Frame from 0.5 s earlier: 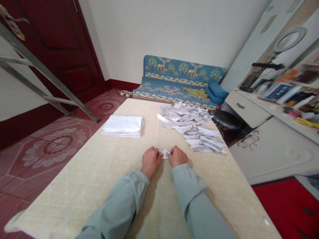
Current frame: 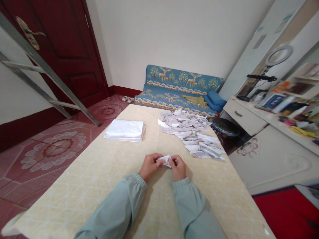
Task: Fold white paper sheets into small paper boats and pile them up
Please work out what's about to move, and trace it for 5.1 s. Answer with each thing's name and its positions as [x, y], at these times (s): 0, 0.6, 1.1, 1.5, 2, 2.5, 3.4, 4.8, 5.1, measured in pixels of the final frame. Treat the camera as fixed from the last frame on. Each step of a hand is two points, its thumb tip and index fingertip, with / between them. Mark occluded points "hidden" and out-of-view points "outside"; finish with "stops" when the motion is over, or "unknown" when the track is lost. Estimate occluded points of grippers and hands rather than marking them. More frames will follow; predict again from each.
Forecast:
small folded white paper: [165, 161] [167, 162] [164, 157] [163, 157] [162, 156] [163, 155] [163, 158] [168, 156] [168, 159]

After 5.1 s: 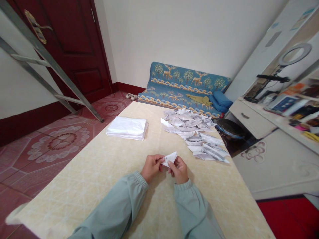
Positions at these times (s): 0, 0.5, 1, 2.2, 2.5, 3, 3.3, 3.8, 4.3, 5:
small folded white paper: [170, 159] [173, 160] [172, 160] [170, 168] [170, 171] [169, 175] [167, 165] [168, 164] [166, 166] [165, 167]
left hand: [166, 159]/[168, 162] [167, 160]/[165, 161] [164, 158]/[163, 159] [169, 164]/[165, 173] [167, 170]/[167, 177] [167, 173]/[163, 178] [166, 167]/[163, 171] [165, 165]/[163, 171] [165, 161]/[167, 162] [167, 161]/[167, 159]
right hand: [169, 161]/[171, 162] [171, 160]/[172, 160] [172, 160]/[171, 159] [178, 159]/[173, 164] [176, 159]/[172, 165] [172, 161]/[171, 169] [173, 160]/[172, 156] [170, 162]/[166, 159] [169, 163]/[166, 162] [169, 165]/[167, 167]

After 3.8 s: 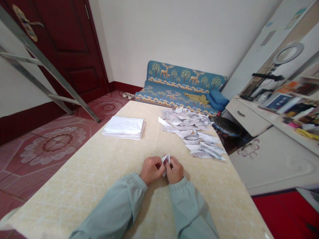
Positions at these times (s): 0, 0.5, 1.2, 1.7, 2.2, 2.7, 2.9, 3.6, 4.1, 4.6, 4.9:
small folded white paper: [166, 163] [163, 165] [162, 166] [169, 164] [169, 164] [169, 163] [169, 162] [165, 156] [165, 159] [164, 158] [165, 156]
left hand: [163, 164]/[160, 170] [163, 160]/[164, 161] [164, 160]/[164, 158] [165, 162]/[167, 155] [166, 162]/[168, 159] [167, 165]/[168, 159] [166, 163]/[167, 160] [163, 157]/[166, 161] [165, 158]/[165, 159] [165, 160]/[161, 155] [166, 162]/[162, 154]
right hand: [167, 161]/[163, 158] [166, 162]/[164, 161] [166, 163]/[165, 166] [168, 162]/[170, 161] [171, 162]/[170, 159] [172, 163]/[171, 159] [171, 162]/[170, 159] [167, 160]/[168, 155] stops

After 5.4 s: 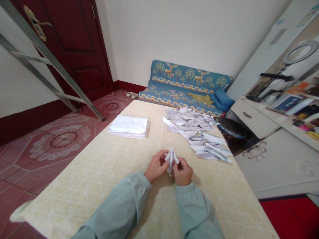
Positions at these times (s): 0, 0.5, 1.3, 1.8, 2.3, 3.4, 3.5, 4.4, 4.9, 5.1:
left hand: [170, 162]/[170, 153] [167, 155]/[167, 152] [166, 154]/[164, 155] [165, 154]/[163, 155] [166, 154]/[164, 155] [164, 154]/[163, 153] [165, 155]/[163, 154] [168, 160]/[170, 157] [168, 158]/[169, 158] [165, 153]/[169, 157]

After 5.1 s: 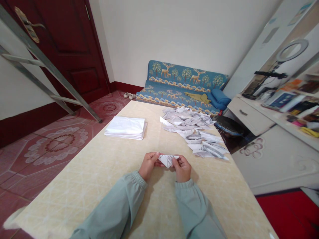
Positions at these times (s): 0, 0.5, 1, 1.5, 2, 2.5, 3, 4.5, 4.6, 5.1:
small folded white paper: [167, 161] [170, 168] [167, 168] [166, 164] [167, 166] [171, 169] [165, 161] [167, 164] [167, 164] [164, 165]
left hand: [162, 153]/[166, 157] [168, 166]/[172, 164] [169, 166]/[169, 163] [162, 162]/[164, 159] [163, 163]/[170, 162] [171, 177]/[172, 168] [167, 162]/[163, 162] [169, 165]/[169, 160] [169, 165]/[169, 161] [166, 159]/[165, 162]
right hand: [173, 158]/[173, 158] [174, 158]/[171, 157] [170, 160]/[168, 159] [172, 162]/[170, 159] [171, 163]/[173, 163] [172, 161]/[173, 167] [169, 161]/[169, 160] [171, 160]/[167, 158] [170, 160]/[166, 158] [166, 162]/[163, 165]

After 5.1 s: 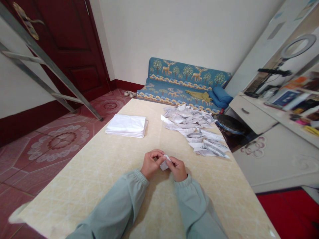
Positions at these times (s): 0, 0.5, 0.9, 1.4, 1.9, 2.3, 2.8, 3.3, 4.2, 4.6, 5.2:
small folded white paper: [165, 163] [165, 167] [167, 165] [168, 166] [167, 159] [162, 162] [166, 160] [168, 157] [167, 157] [166, 158] [166, 155]
left hand: [167, 157]/[165, 160] [168, 158]/[165, 158] [169, 159]/[168, 159] [170, 159]/[169, 160] [166, 155]/[166, 153] [160, 149]/[160, 155] [167, 156]/[168, 161] [166, 154]/[168, 159] [166, 160]/[169, 156] [165, 160]/[168, 156] [163, 159]/[166, 157]
right hand: [167, 160]/[164, 163] [167, 162]/[168, 168] [170, 160]/[170, 166] [171, 158]/[173, 166] [170, 158]/[170, 161] [164, 164]/[166, 167] [167, 159]/[168, 162] [174, 157]/[171, 155] [171, 160]/[167, 156] stops

